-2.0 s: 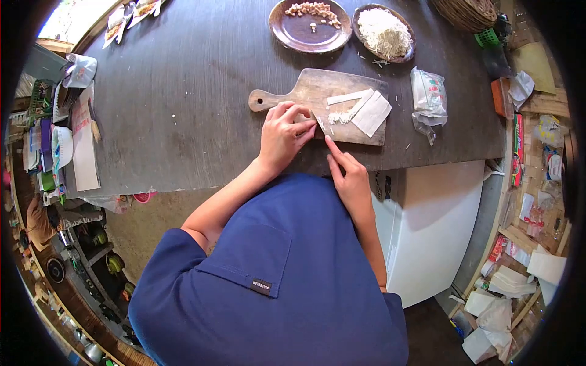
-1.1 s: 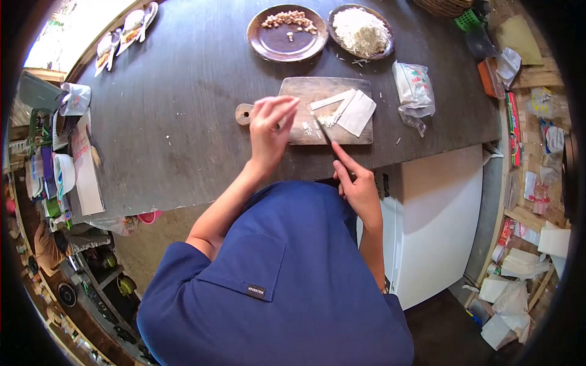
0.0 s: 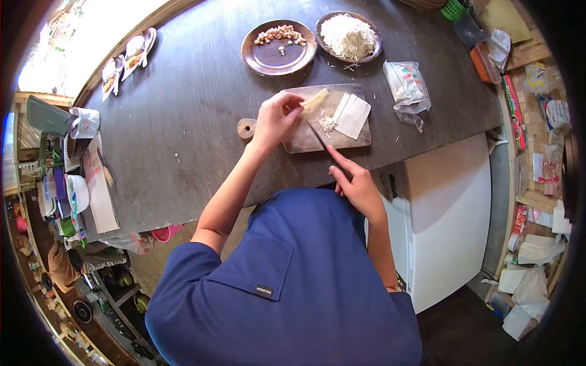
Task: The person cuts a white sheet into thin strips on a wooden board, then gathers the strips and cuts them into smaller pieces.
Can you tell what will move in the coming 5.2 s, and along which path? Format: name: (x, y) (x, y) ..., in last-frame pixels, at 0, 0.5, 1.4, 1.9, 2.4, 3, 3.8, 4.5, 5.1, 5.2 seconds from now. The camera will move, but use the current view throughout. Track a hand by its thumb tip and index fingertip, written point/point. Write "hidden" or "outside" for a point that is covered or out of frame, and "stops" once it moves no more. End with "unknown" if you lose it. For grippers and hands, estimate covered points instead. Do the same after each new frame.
small kitchen knife: (324, 146) (339, 139) (331, 147) (331, 144) (325, 138) (325, 138) (326, 141) (328, 147) (325, 139) (325, 139)
long white strip: (313, 100) (304, 133) (313, 127) (313, 128) (314, 127) (315, 127) (313, 128) (312, 128) stops
left hand: (302, 109)/(301, 102) (290, 142)/(287, 128) (309, 141)/(317, 128) (307, 141)/(317, 127) (307, 142)/(316, 126) stops
right hand: (334, 167)/(332, 145) (345, 163)/(344, 141) (336, 174)/(333, 151) (335, 172)/(333, 148) (331, 165)/(328, 142) (331, 165)/(329, 142) (330, 167)/(328, 144) (330, 173)/(330, 149) (326, 165)/(325, 142) (328, 165)/(326, 142)

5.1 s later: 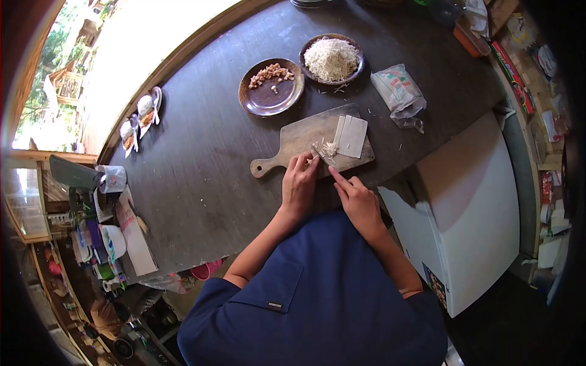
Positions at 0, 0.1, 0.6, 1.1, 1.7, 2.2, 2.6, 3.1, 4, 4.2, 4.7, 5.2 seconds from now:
right hand: (335, 188)/(329, 167) (336, 188)/(330, 167) (340, 194)/(334, 173) (340, 191)/(334, 171) (341, 191)/(335, 171) (343, 190)/(337, 171) (341, 189)/(334, 169) (344, 194)/(337, 174) (342, 193)/(335, 174) (341, 192)/(333, 174) (347, 193)/(338, 174) (341, 189)/(332, 171)

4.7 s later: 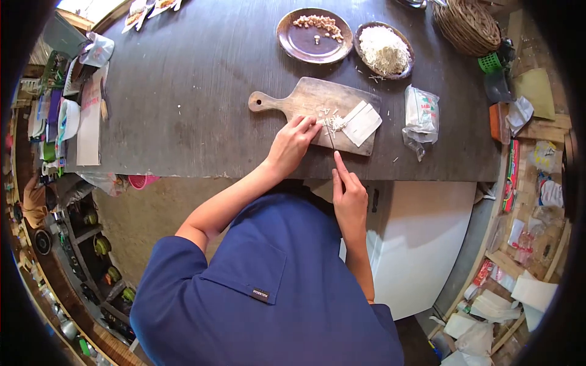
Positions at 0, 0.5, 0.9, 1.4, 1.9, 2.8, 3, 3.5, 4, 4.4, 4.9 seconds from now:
small kitchen knife: (334, 148) (329, 142) (330, 143) (328, 147) (329, 148) (332, 146) (329, 149) (326, 146) (324, 139) (324, 142) (325, 146)
right hand: (334, 172)/(336, 151) (329, 165)/(331, 145) (330, 167)/(332, 146) (328, 170)/(331, 148) (327, 172)/(330, 150) (331, 167)/(334, 147) (327, 171)/(330, 151) (325, 167)/(328, 148) (324, 162)/(326, 143) (324, 164)/(326, 143) (325, 168)/(327, 148)

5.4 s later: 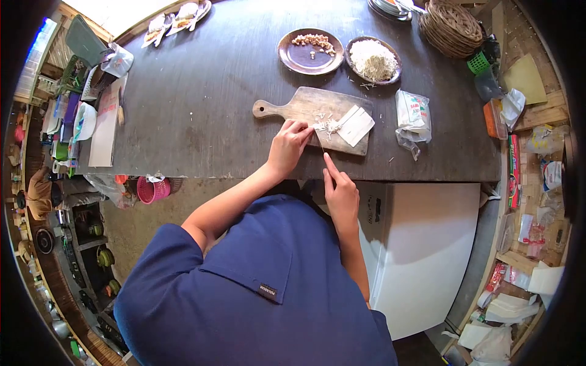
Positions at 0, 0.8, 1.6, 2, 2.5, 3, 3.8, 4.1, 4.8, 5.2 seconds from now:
small kitchen knife: (324, 151) (318, 141) (315, 139) (314, 138) (313, 138) (313, 147) (311, 139) stops
left hand: (310, 136)/(312, 128) (308, 137)/(310, 130) (305, 140)/(308, 131) (301, 143)/(307, 131) (299, 144)/(305, 133) (303, 141)/(307, 131) (300, 142)/(306, 132) stops
right hand: (325, 171)/(326, 153) (318, 161)/(320, 144) (315, 158)/(317, 139) (314, 157)/(317, 139) (313, 158)/(316, 139) (311, 168)/(315, 150) (309, 159)/(312, 140) stops

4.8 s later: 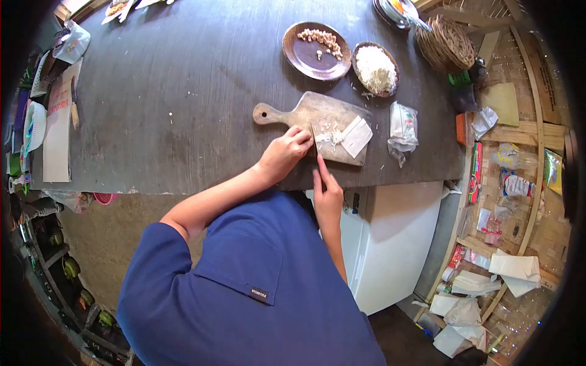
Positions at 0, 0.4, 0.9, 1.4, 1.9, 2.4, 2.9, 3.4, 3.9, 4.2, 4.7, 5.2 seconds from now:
small kitchen knife: (318, 152) (318, 152) (317, 164) (315, 153) (315, 160) (315, 157) (314, 152) (312, 159) (310, 155) stops
right hand: (315, 173)/(320, 154) (314, 175)/(319, 156) (313, 185)/(319, 166) (312, 174)/(318, 155) (312, 182)/(317, 163) (313, 179)/(318, 159) (311, 174)/(317, 156) (309, 181)/(315, 162) (307, 177)/(313, 157) stops

